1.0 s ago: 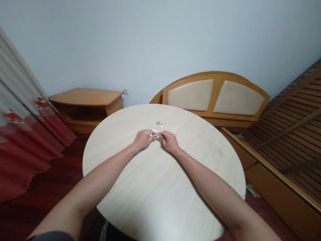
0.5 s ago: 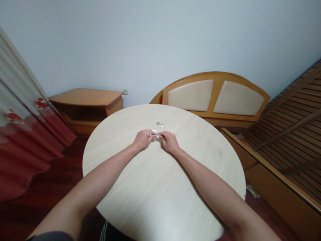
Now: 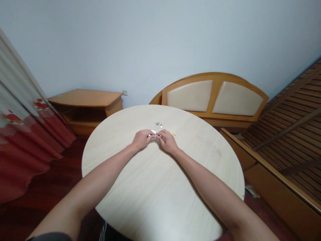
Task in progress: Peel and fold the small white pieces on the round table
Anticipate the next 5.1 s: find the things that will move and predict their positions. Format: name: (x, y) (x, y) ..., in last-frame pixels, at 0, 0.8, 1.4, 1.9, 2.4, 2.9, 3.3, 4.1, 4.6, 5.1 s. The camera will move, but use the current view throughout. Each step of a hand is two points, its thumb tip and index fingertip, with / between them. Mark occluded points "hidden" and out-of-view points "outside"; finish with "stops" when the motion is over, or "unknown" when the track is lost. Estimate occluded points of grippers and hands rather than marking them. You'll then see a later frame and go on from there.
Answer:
thin gray block strip: (161, 125) (161, 125) (162, 124) (158, 126) (155, 136) stops
left hand: (155, 136)/(155, 137) (150, 132)/(150, 134) (149, 132)/(149, 134) (149, 132)/(150, 133) (154, 137)/(155, 137) (155, 136)/(155, 137) (155, 137)/(156, 136) (155, 136)/(156, 135) stops
right hand: (157, 136)/(154, 136) (169, 133)/(169, 133) (165, 126)/(163, 126) (159, 127)/(156, 128) (157, 137)/(155, 137) stops

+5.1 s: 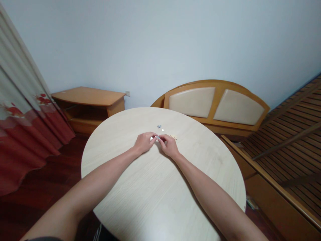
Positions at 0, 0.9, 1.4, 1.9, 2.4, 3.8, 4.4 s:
thin gray block strip: (158, 139) (158, 139) (158, 139) (158, 138) (165, 141) (175, 146) hidden
left hand: (156, 138)/(158, 137) (156, 137)/(158, 137) (156, 137)/(158, 137) (156, 137)/(158, 137) (151, 133)/(153, 133) stops
right hand: (159, 139)/(157, 138) (158, 140)/(157, 139) (158, 140)/(156, 139) (159, 139)/(157, 139) (166, 142)/(165, 141) (177, 146)/(176, 145) (162, 130)/(162, 131)

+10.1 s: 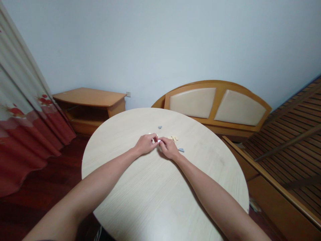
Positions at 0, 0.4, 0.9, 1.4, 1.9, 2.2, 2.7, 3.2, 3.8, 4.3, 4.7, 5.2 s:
small white block piece: (159, 141) (158, 141) (159, 140) (158, 140) (158, 140) (158, 139) (159, 139) (158, 138) (158, 139) (158, 139) (148, 134) (150, 136)
left hand: (158, 143)/(157, 142) (158, 143)/(158, 142) (158, 142)/(158, 141) (158, 141)/(159, 140) (157, 141)/(160, 139) (157, 140)/(158, 139) (158, 140)/(159, 139) (158, 140)/(158, 141) (157, 141)/(158, 142) (159, 141)/(159, 142) (148, 135)/(148, 135) (148, 138)/(148, 138)

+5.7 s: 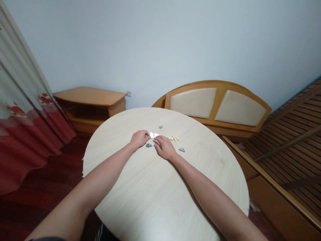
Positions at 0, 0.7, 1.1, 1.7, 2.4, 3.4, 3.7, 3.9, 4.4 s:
gray block piece: (160, 127) (161, 126) (161, 128) (158, 139) stops
left hand: (150, 137)/(149, 137) (150, 137)/(149, 137) (150, 137)/(149, 137) (158, 139)/(158, 138) stops
right hand: (155, 145)/(153, 140) (163, 128)/(160, 125) (163, 129)/(162, 129) (159, 142)/(156, 141) (160, 139)/(158, 137) stops

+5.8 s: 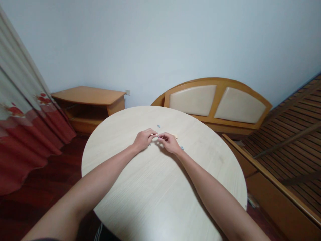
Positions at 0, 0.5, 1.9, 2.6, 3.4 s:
gray block piece: (159, 136) (177, 145) (172, 144) (174, 147) hidden
left hand: (156, 135)/(158, 136) (156, 136)/(158, 136) (155, 136)/(157, 137) (150, 131)/(151, 132) (149, 131)/(151, 132)
right hand: (159, 138)/(157, 138) (181, 148)/(181, 148) (175, 142)/(175, 145) (170, 130)/(169, 132) (158, 127)/(157, 126)

